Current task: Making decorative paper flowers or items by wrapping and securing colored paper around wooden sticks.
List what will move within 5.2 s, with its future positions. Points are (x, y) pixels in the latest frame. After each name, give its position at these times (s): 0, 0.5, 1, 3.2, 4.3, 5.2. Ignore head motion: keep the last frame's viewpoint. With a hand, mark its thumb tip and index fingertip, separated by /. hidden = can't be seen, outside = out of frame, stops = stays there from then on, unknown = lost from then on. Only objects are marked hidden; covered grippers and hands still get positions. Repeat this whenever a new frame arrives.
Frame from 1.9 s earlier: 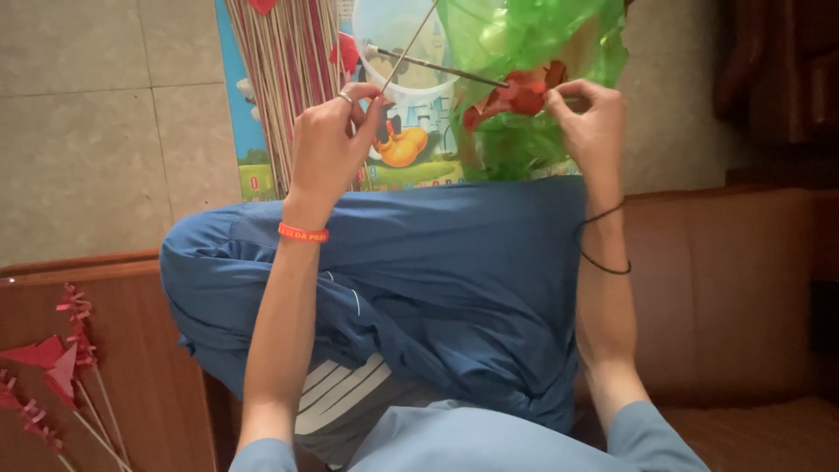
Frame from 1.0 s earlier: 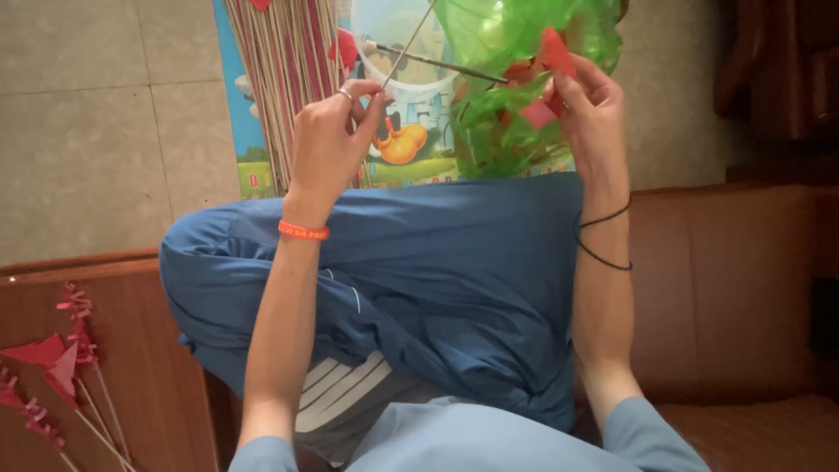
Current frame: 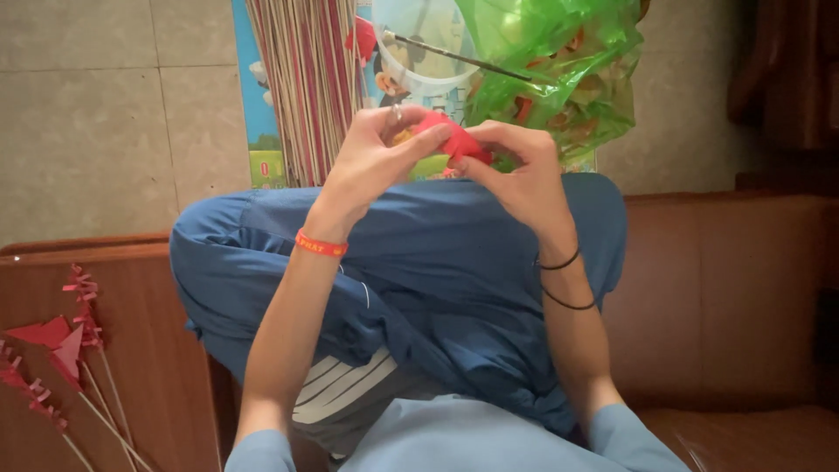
thin wooden stick: (387, 66) (370, 37) (362, 44) (543, 46) (550, 73) (576, 84)
red fringed paper strip: (450, 138) (425, 118) (422, 134) (436, 103) (403, 90) (387, 89)
red fringed paper strip: (450, 138) (425, 118) (422, 134) (436, 103) (402, 90) (387, 90)
left hand: (443, 131)/(446, 124) (423, 116)/(428, 107) (408, 101)/(409, 99) (440, 133)/(436, 110) (401, 103)/(385, 73) (386, 86)/(383, 74)
right hand: (458, 164)/(458, 139) (464, 173)/(456, 113) (450, 183)/(445, 149) outside (457, 69)/(456, 66) (504, 55)/(501, 38)

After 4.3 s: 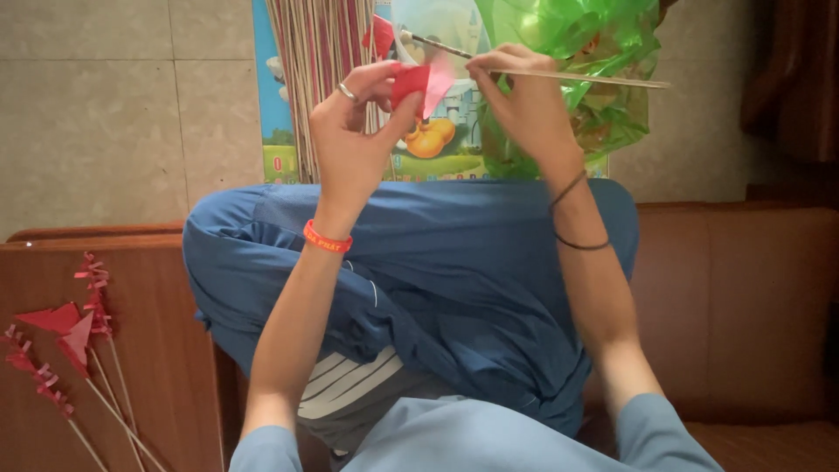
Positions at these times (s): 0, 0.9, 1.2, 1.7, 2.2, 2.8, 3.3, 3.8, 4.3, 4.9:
thin wooden stick: (566, 76) (592, 88) (577, 120) (511, 148) (482, 141) (485, 142) (488, 143) (489, 145) (477, 122) (461, 94)
red fringed paper strip: (419, 87) (403, 86) (407, 83) (403, 82) (406, 58) (404, 91) (417, 65) (418, 62) (418, 84) (413, 122)
red fringed paper strip: (419, 87) (400, 87) (406, 84) (401, 83) (405, 58) (407, 88) (423, 57) (420, 51) (418, 70) (426, 111)
left hand: (417, 99)/(403, 69) (402, 82)/(400, 70) (405, 86)/(407, 75) (401, 87)/(399, 76) (386, 82)/(387, 70) (401, 96)/(395, 78) (415, 112)/(402, 83) (420, 119)/(405, 99) (427, 119)/(408, 102) (442, 133)/(409, 110)
right hand: (473, 68)/(471, 65) (521, 56)/(518, 39) (553, 88)/(544, 77) (506, 139)/(493, 126) (478, 159)/(440, 154) (432, 124)/(416, 92) (436, 120)/(430, 86) (435, 118)/(430, 89) (439, 120)/(441, 79) (446, 114)/(471, 54)

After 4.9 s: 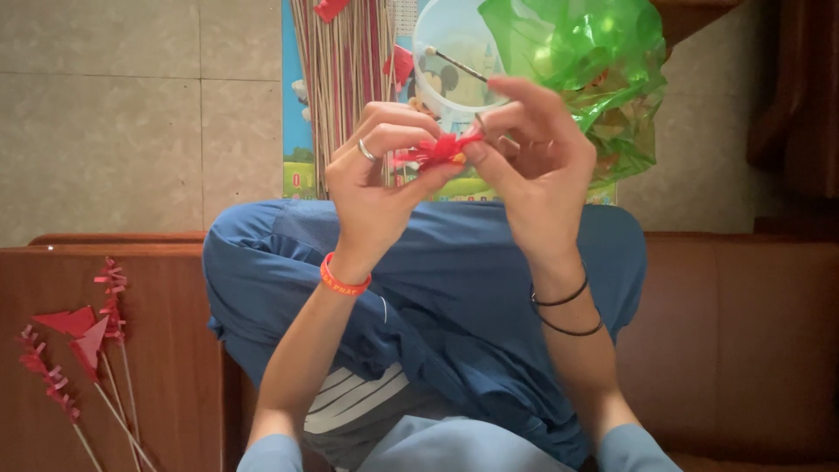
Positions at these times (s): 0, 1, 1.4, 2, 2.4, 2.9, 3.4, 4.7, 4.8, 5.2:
thin wooden stick: (482, 126) (694, 149) (660, 116) (625, 81) hidden hidden hidden (618, 102) (617, 118) (521, 171)
red fringed paper strip: (435, 151) (345, 79) (341, 69) (379, 82) (391, 102) (396, 105) (389, 102) (377, 79) (387, 97) (404, 126)
red fringed paper strip: (452, 147) (554, 142) (622, 92) (592, 73) (580, 88) stops
left hand: (463, 163)/(432, 141) (327, 91)/(331, 75) (312, 76)/(317, 69) (350, 92)/(345, 81) (377, 96)/(377, 88) (382, 96)/(382, 88) (377, 96)/(378, 89) (378, 95)/(376, 88) (378, 95)/(379, 89) (397, 120)/(398, 110)
right hand: (467, 144)/(494, 89) (586, 154)/(613, 103) (614, 144)/(628, 85) (586, 81)/(617, 31) (583, 95)/(609, 54) (655, 45)/outside (608, 62)/(600, 24) (531, 72)/(526, 62) (566, 83)/(557, 71) (540, 182)/(525, 160)

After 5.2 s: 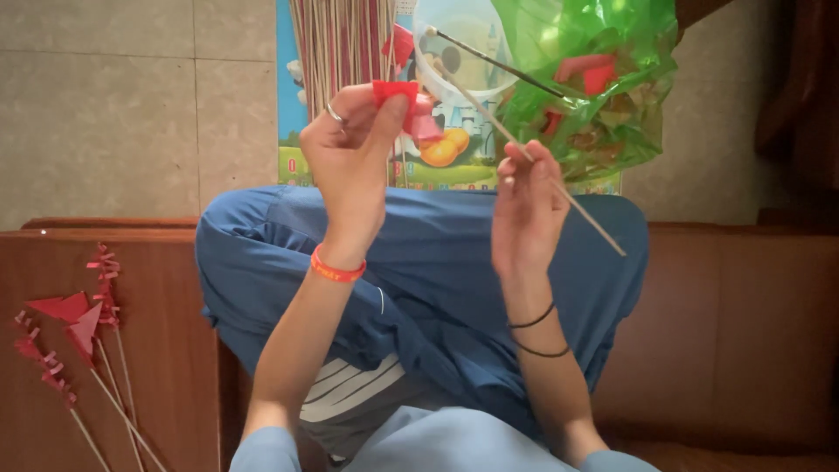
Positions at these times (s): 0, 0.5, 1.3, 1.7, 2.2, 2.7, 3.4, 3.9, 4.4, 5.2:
thin wooden stick: (527, 156) (509, 173) (530, 167) (556, 212) (567, 186) (569, 181) (522, 194) (506, 202) (499, 214) (488, 172)
red fringed paper strip: (406, 108) (407, 109) (398, 89) (466, 138) (466, 154) (482, 166) (413, 116) (415, 119) (409, 107) (452, 117)
left hand: (399, 101)/(400, 90) (409, 110)/(410, 95) (393, 97)/(385, 64) (459, 145)/(463, 123) (463, 169)/(457, 117) (473, 170)/(484, 141) (400, 108)/(396, 89) (399, 113)/(393, 81) (402, 96)/(401, 80) (454, 131)/(448, 109)
right hand: (547, 169)/(532, 145) (526, 183)/(510, 161) (554, 182)/(540, 159) (537, 158)/(546, 129) (505, 146)/(545, 105) (497, 171)/(531, 101) (574, 214)/(518, 219) (544, 219)/(494, 214) (472, 227)/(462, 189) (486, 179)/(483, 113)

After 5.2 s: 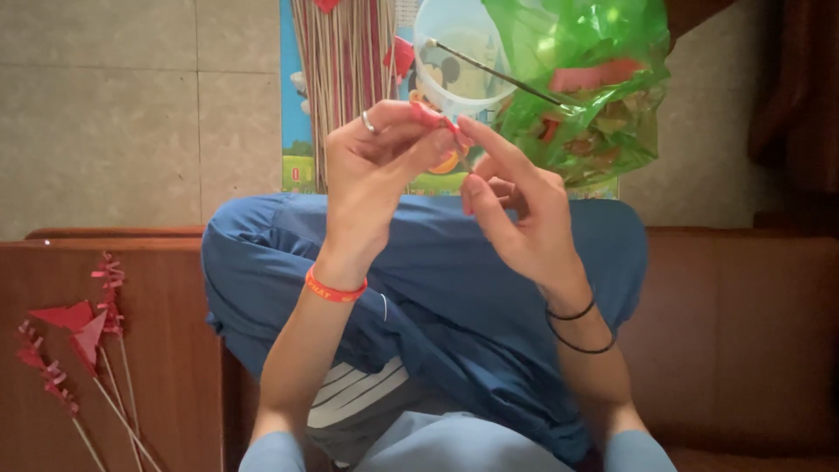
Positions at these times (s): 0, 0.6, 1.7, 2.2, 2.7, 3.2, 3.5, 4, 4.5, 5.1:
thin wooden stick: (475, 177) (479, 168) (482, 167) (482, 181) (499, 224) (504, 196) (517, 224) (504, 231) (519, 213) (531, 214)
red fringed paper strip: (439, 123) (436, 118) (430, 137) (463, 145) (474, 150) (466, 149) (429, 127) (443, 151) (463, 151) (463, 157)
left hand: (441, 137)/(435, 116) (440, 136)/(437, 114) (445, 138)/(446, 113) (446, 140)/(454, 130) (455, 146)/(459, 129) (460, 149)/(463, 127) (444, 133)/(437, 109) (460, 147)/(456, 122) (460, 149)/(465, 125) (478, 187)/(492, 132)
right hand: (473, 183)/(468, 120) (483, 173)/(466, 124) (483, 168)/(468, 121) (478, 178)/(495, 103) (483, 181)/(489, 109) (498, 173)/(487, 115) (514, 173)/(524, 107) (486, 169)/(505, 129) (520, 139)/(506, 112) (512, 139)/(510, 124)

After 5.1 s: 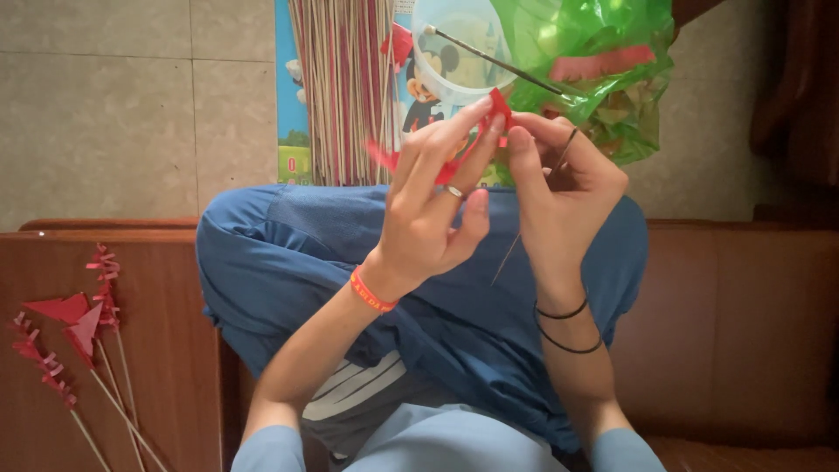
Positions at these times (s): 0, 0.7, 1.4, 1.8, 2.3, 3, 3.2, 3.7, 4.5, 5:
thin wooden stick: (535, 207) (532, 199) (512, 201) (501, 207) (501, 212) (506, 211) (507, 210) (490, 211) (486, 188) (492, 186)
red fringed paper strip: (465, 147) (476, 100) (445, 149) (459, 158) (462, 155) (470, 146) (467, 148) (445, 146) (449, 141) (453, 143)
left hand: (482, 179)/(497, 121) (468, 141)/(442, 53) (461, 156)/(459, 135) (474, 162)/(468, 142) (479, 164)/(472, 148) (481, 159)/(467, 137) (481, 158)/(468, 139) (473, 152)/(464, 133) (466, 148)/(457, 140) (469, 154)/(464, 136)
right hand: (517, 128)/(515, 113) (491, 146)/(489, 139) (532, 157)/(483, 107) (504, 162)/(465, 112) (504, 147)/(454, 123) (519, 142)/(485, 185) (521, 139)/(486, 187) (489, 167)/(470, 121) (480, 177)/(484, 146) (491, 188)/(492, 147)

